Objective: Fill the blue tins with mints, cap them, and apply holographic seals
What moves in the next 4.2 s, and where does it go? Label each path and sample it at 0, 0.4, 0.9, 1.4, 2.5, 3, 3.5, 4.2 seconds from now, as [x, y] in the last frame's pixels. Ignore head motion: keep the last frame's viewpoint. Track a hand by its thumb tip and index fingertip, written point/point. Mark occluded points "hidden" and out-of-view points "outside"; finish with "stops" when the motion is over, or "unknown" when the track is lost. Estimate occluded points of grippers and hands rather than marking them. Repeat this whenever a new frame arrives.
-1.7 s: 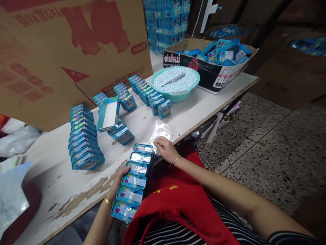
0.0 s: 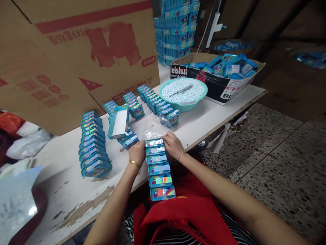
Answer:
clear plastic sleeve: [152, 131] [151, 128] [149, 129] [145, 127] [144, 131] [147, 141] [148, 141] [148, 139]
left hand: [144, 145]/[145, 146] [144, 143]/[143, 147] [140, 145]/[140, 151] [141, 152]/[141, 159] [141, 160]/[140, 165] [145, 171]/[144, 176] [142, 162]/[141, 174] [143, 161]/[140, 172]
right hand: [163, 139]/[159, 140] [163, 138]/[161, 140] [162, 139]/[159, 141] [161, 142]/[158, 144] [162, 147]/[165, 149] [165, 157]/[168, 160] [162, 152]/[166, 156] [163, 150]/[164, 155]

